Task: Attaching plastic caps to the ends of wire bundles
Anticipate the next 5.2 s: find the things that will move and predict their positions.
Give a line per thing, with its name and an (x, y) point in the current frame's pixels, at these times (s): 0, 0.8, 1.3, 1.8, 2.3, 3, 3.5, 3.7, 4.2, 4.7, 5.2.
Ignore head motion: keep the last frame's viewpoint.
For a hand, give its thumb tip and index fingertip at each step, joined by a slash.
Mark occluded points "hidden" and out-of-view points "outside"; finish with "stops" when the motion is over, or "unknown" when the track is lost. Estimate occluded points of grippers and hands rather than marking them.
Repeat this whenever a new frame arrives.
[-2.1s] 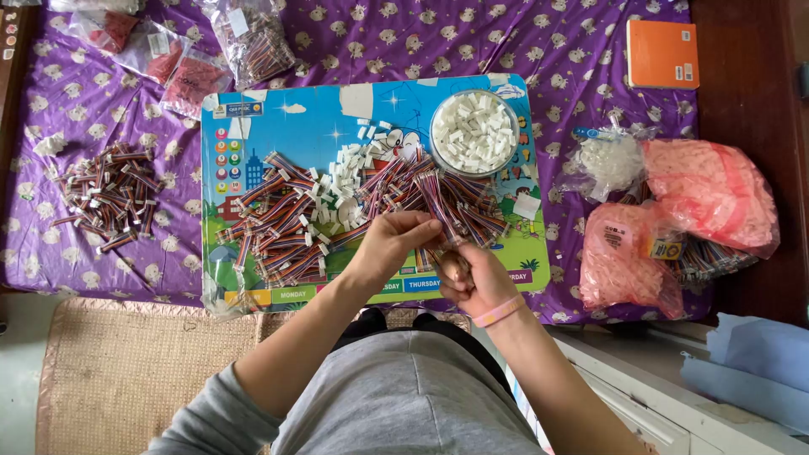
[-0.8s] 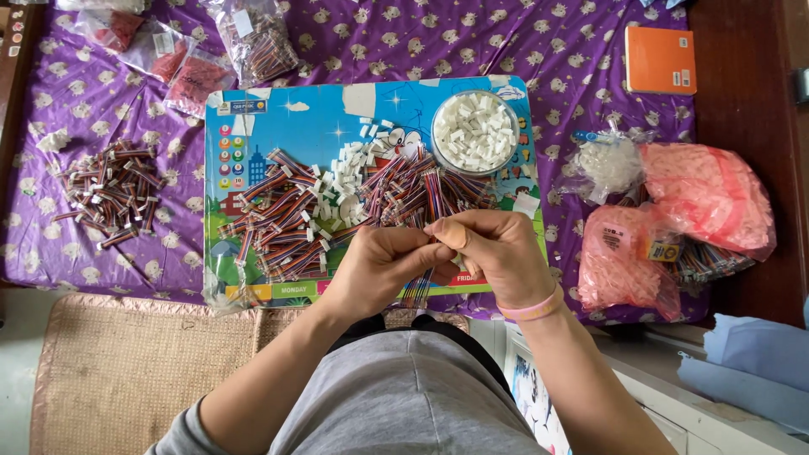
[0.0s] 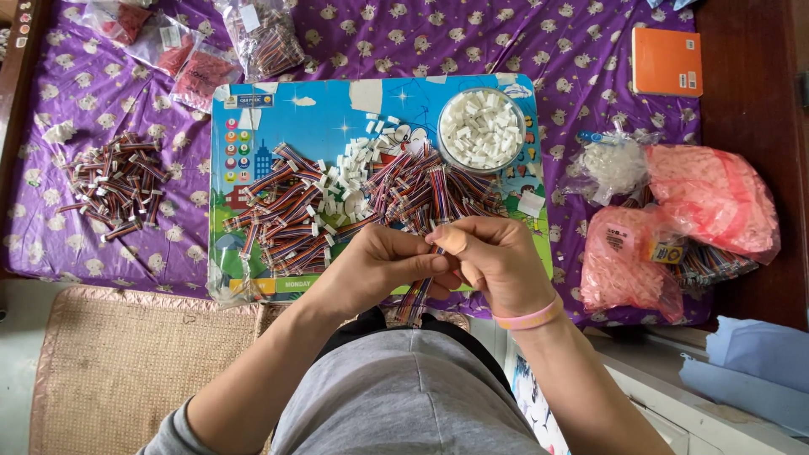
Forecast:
multicolored wire bundle: (418, 283) (406, 282) (412, 283) (402, 280) (402, 274) (400, 273) (399, 279) (399, 279) (399, 275) (399, 271) (405, 265)
white plastic cap: hidden (438, 253) (447, 268) (448, 266) (449, 263) (446, 262) (445, 268) (446, 269) (445, 269) (439, 267) (438, 264)
handful of white plastic caps: hidden (468, 265) (465, 291) (473, 285) (474, 282) hidden hidden hidden hidden (480, 259) (476, 260)
left hand: (456, 264)/(444, 290) (427, 270)/(430, 283) (435, 282)/(439, 293) (431, 278)/(432, 286) (431, 270)/(431, 281) (430, 274)/(433, 281) (435, 280)/(432, 290) (434, 275)/(433, 288) (432, 276)/(432, 284) (424, 279)/(428, 282) (430, 271)/(430, 283)
right hand: (437, 233)/(432, 240) (452, 246)/(441, 233) (448, 274)/(435, 258) (458, 266)/(446, 251) (460, 265)/(445, 249) (453, 266)/(442, 250) (455, 269)/(439, 255) (454, 273)/(440, 258) (453, 271)/(440, 255) (443, 272)/(436, 256) (435, 265)/(436, 255)

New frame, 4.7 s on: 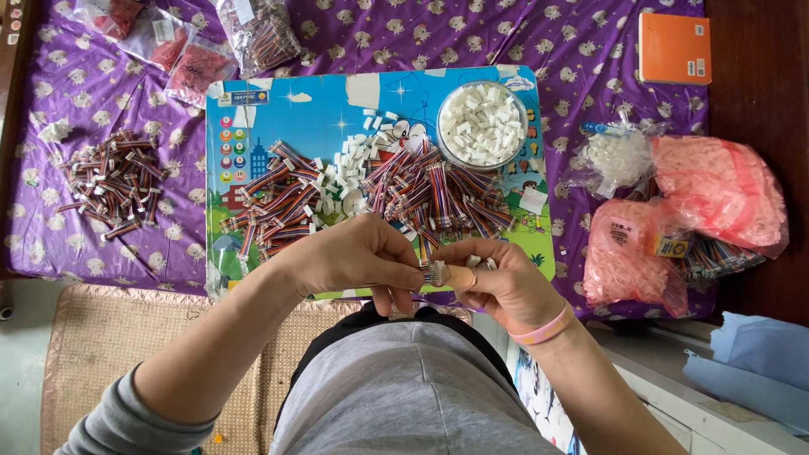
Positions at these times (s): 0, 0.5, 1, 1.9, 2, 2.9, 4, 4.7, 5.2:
multicolored wire bundle: hidden hidden hidden hidden hidden (439, 243) (417, 221) (429, 251) (423, 258)
handful of white plastic caps: (480, 263) (476, 264) (477, 260) (475, 261) (473, 264) hidden (463, 257) (472, 259) (478, 261)
left hand: (423, 287)/(427, 288) (428, 278)/(428, 290) (432, 264)/(436, 275) (423, 262)/(427, 285) (416, 266)/(424, 280) (341, 208)/(338, 185) (419, 193)/(434, 198) (452, 245)/(452, 255) (445, 257)/(453, 263)
right hand: (443, 277)/(435, 260) (434, 270)/(435, 259) (438, 259)/(437, 248) (432, 261)/(435, 248) (432, 266)/(434, 255) (457, 263)/(457, 248) (419, 256)/(426, 262) (451, 214)/(445, 222) (467, 238)/(431, 221)

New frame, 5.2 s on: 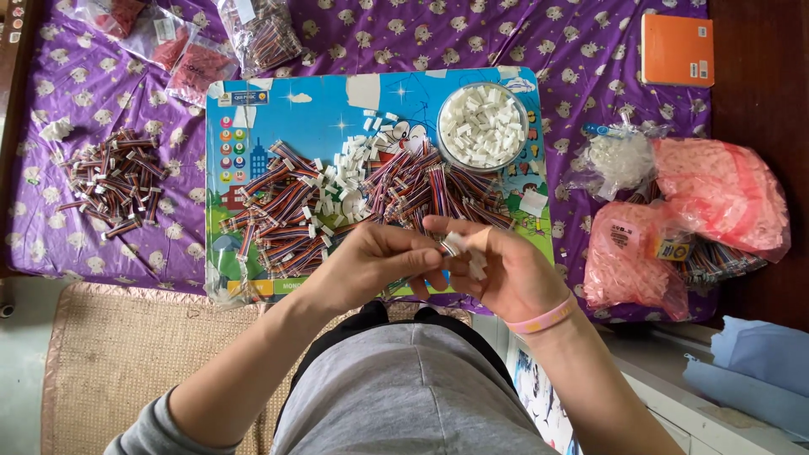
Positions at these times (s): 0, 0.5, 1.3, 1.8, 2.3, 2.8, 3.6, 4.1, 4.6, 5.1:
multicolored wire bundle: (421, 262) (391, 213) (400, 278) (400, 284) (386, 288) (383, 284) (386, 286) (393, 282) (398, 276) (405, 267)
white plastic cap: (451, 244) (444, 250) (433, 258) (440, 270) (434, 272) (431, 276) (431, 278) (434, 276) (434, 274) (437, 257)
left hand: (443, 261)/(451, 267) (398, 208)/(411, 215) (425, 279)/(430, 286) (429, 286)/(436, 291) (417, 285)/(424, 288) (413, 282)/(419, 287) (416, 288)/(421, 290) (416, 281)/(422, 285) (421, 272)/(424, 281) (426, 265)/(436, 283)
right hand: (465, 241)/(430, 223) (463, 230)/(444, 219) (439, 256)/(424, 240) (440, 266)/(427, 240) (450, 277)/(436, 258) (442, 280)/(432, 260) (440, 279)/(432, 263) (442, 278)/(434, 266) (441, 274)/(440, 261) (438, 258)/(437, 248)

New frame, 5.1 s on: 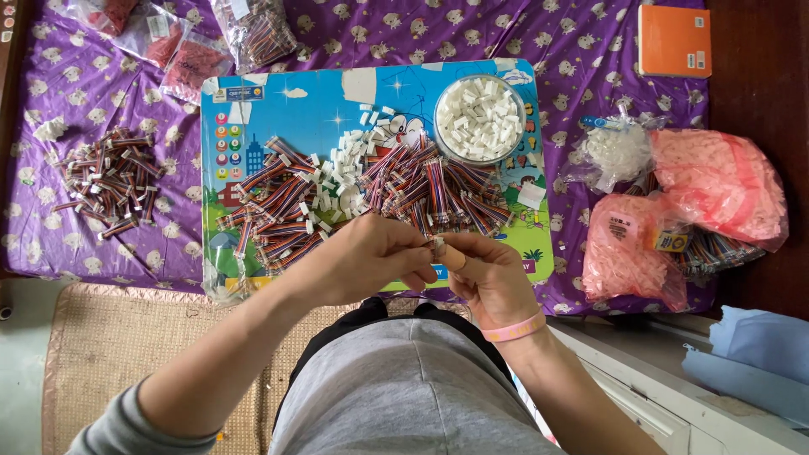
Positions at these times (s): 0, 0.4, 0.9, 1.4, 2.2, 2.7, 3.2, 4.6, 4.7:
multicolored wire bundle: (406, 255) (400, 257) (399, 253) hidden hidden (290, 205) stops
multicolored wire bundle: hidden hidden hidden hidden (424, 232) (437, 199) (416, 184) (428, 225) (424, 225)
white plastic cap: (437, 245) (431, 252) (428, 248) hidden hidden (283, 180) stops
left hand: (427, 255)/(436, 272) (419, 249)/(426, 282) (419, 250)/(411, 275) (417, 245)/(405, 248) (312, 218)/(310, 199) (436, 222)/(439, 216) (411, 189)/(425, 179) (427, 193)/(442, 198) (427, 194)/(443, 195)
right hand: (438, 249)/(437, 239) (435, 254)/(435, 244) (428, 253)/(429, 245) (442, 246)/(437, 233) (430, 252)/(434, 254) (448, 231)/(444, 230) (451, 231)/(454, 240) (431, 260)/(429, 275) (444, 258)/(429, 263)

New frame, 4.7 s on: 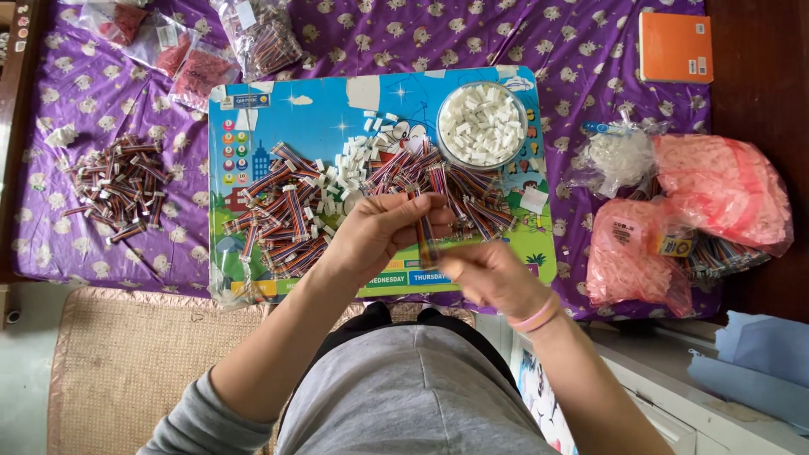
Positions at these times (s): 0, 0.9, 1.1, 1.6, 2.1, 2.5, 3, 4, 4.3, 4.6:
multicolored wire bundle: (425, 230) (419, 269) (413, 271) (404, 254) (406, 261) (407, 253) (392, 258) (398, 252) (405, 237) (402, 237)
handful of white plastic caps: hidden hidden hidden (458, 248) (463, 253) (467, 257) (472, 264) hidden hidden hidden
left hand: (427, 200)/(444, 201) (449, 258)/(447, 274) (447, 257)/(443, 273) (418, 238)/(425, 242) (423, 255)/(430, 267) (431, 247)/(439, 254) (422, 254)/(428, 262) (423, 253)/(426, 262) (433, 235)/(432, 251) (425, 237)/(426, 254)
right hand: (445, 263)/(430, 268) (444, 221)/(442, 235) (431, 226)/(430, 235) (456, 235)/(439, 215) (443, 248)/(427, 226) (448, 241)/(434, 227) (455, 250)/(442, 240) (438, 250)/(439, 240) (437, 236)/(436, 223) (435, 238)/(436, 228)

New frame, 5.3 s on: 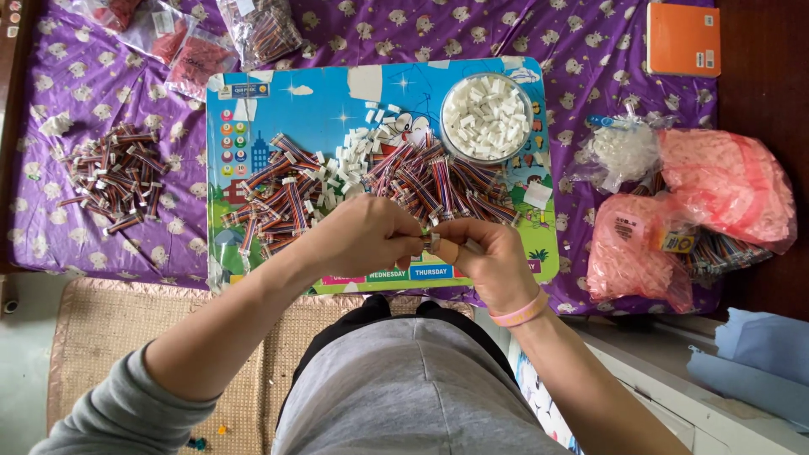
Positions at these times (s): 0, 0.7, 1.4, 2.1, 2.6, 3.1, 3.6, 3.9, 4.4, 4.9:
multicolored wire bundle: hidden (430, 205) (413, 184) (419, 253) (415, 239) (402, 248) (407, 257) (405, 249) (392, 257) (392, 260)
left hand: (421, 239)/(428, 241) (307, 203)/(292, 186) (429, 198)/(435, 209) (446, 240)/(451, 251) (436, 224)/(443, 221) (427, 230)/(429, 246) (433, 249)/(435, 266) (436, 244)/(443, 253) (427, 253)/(430, 262) (428, 258)/(432, 265)
right hand: (431, 243)/(431, 234) (444, 223)/(445, 222) (428, 223)/(422, 230) (432, 207)/(428, 211) (452, 195)/(446, 219) (448, 219)/(432, 194) (445, 236)/(432, 215) (446, 244)/(430, 226) (459, 241)/(444, 225) (456, 244)/(439, 228)

